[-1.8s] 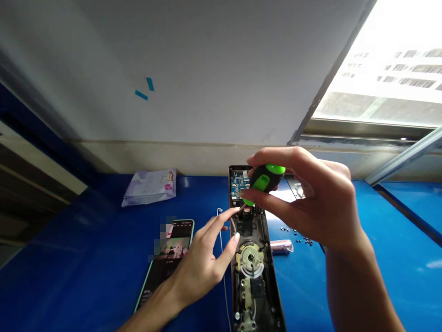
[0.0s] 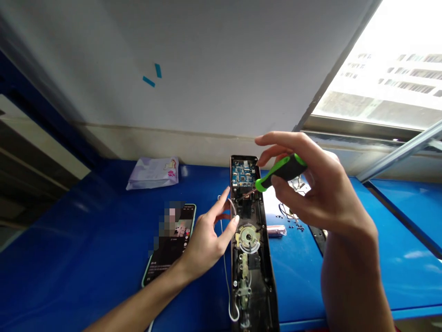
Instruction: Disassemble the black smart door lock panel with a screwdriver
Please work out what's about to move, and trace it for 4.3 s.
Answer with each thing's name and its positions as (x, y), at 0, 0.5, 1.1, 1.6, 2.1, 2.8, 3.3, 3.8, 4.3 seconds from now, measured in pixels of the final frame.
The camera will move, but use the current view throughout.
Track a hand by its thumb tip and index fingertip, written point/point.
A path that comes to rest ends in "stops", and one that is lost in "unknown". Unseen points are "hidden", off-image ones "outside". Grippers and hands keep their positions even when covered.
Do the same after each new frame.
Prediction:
right hand: (271, 179)/(254, 150) (269, 180)/(254, 153) (263, 170)/(260, 163) (260, 167)/(260, 164) (263, 172)/(263, 171) (274, 180)/(261, 159) (270, 178)/(264, 163) (265, 177)/(263, 167) (260, 176)/(263, 168)

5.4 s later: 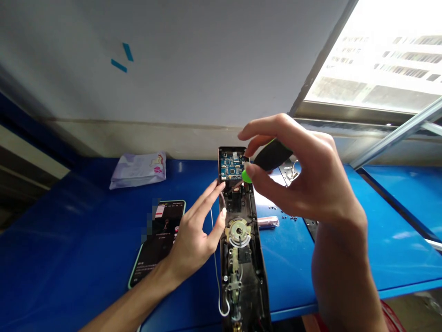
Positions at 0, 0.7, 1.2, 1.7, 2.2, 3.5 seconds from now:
green and black screwdriver: (262, 160) (287, 154) (307, 152) (328, 169) (328, 167) (285, 133)
left hand: (222, 211)/(226, 184) (226, 212)/(225, 191) (225, 214)/(230, 213) (271, 196)/(268, 205) unknown
right hand: (252, 170)/(240, 148) (279, 164)/(276, 133) (297, 164)/(303, 127) (319, 173)/(306, 157) (322, 172)/(310, 157) (276, 141)/(279, 118)

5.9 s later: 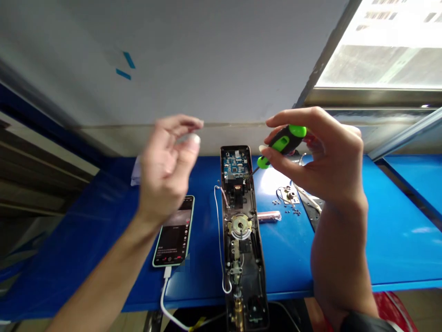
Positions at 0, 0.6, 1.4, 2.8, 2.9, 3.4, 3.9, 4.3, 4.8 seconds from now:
left hand: (197, 145)/(198, 124) (244, 187)/(248, 176) (245, 190)/(244, 171) stops
right hand: (268, 152)/(265, 134) (262, 151)/(257, 139) (261, 140)/(261, 145) (262, 143)/(252, 138) (268, 147)/(251, 124) (270, 155)/(253, 130) (267, 157)/(251, 135) (271, 155)/(250, 131) (267, 160)/(253, 126)

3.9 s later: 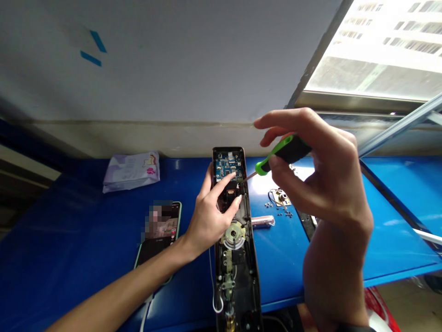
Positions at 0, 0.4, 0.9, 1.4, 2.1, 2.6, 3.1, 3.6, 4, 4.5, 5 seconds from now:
green and black screwdriver: (278, 156) (280, 160) (279, 158) (278, 159) (281, 159) (281, 161) (279, 158) (283, 153) (324, 157) (368, 152) (345, 166)
small silver screw: hidden hidden hidden hidden hidden hidden hidden hidden (245, 197) (254, 204) hidden
left hand: (237, 195)/(235, 173) (238, 195)/(235, 174) (238, 195)/(236, 174) (238, 195)/(236, 173) (238, 195)/(236, 173) (238, 195)/(235, 173) (238, 195)/(235, 173) (238, 195)/(235, 173) (242, 197)/(242, 187) (258, 204)/(258, 201) (262, 190)/(261, 199)
right hand: (266, 161)/(251, 136) (271, 159)/(249, 131) (266, 164)/(253, 126) (264, 166)/(249, 135) (268, 158)/(254, 144) (273, 160)/(252, 140) (268, 167)/(252, 132) (278, 163)/(261, 125) (304, 166)/(318, 112) (344, 160)/(365, 114) (335, 172)/(321, 153)

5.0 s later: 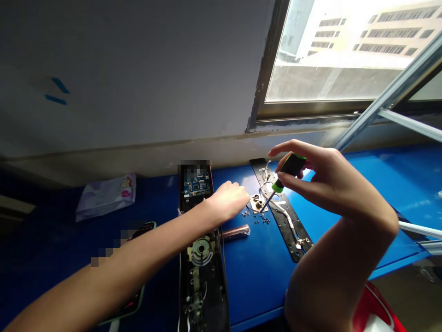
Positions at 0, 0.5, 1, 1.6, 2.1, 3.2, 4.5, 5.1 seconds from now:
green and black screwdriver: (287, 172) (290, 171) (280, 172) (215, 157) (147, 172) (155, 183) (164, 188) (164, 189)
left hand: (235, 201)/(235, 210) (238, 202)/(240, 210) (241, 209)/(241, 215) (190, 209)/(191, 190) (183, 221)/(183, 198) (186, 222)/(181, 198) (185, 222)/(183, 205) (185, 222)/(185, 205)
right hand: (278, 179)/(268, 162) (281, 175)/(272, 159) (270, 178)/(264, 163) (201, 161)/(208, 122) (149, 179)/(128, 150) (133, 178)/(151, 177) (146, 183)/(146, 174) (152, 185)/(141, 176)

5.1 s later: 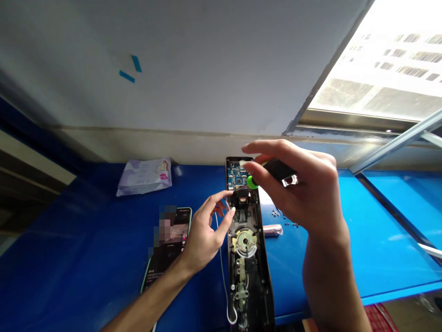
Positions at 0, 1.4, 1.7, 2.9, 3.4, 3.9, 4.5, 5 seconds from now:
right hand: (251, 168)/(246, 158) (264, 168)/(246, 144) (252, 175)/(248, 162) (271, 178)/(247, 151) (267, 179)/(246, 155) (259, 179)/(245, 162) (253, 177)/(256, 178) (257, 174)/(252, 174)

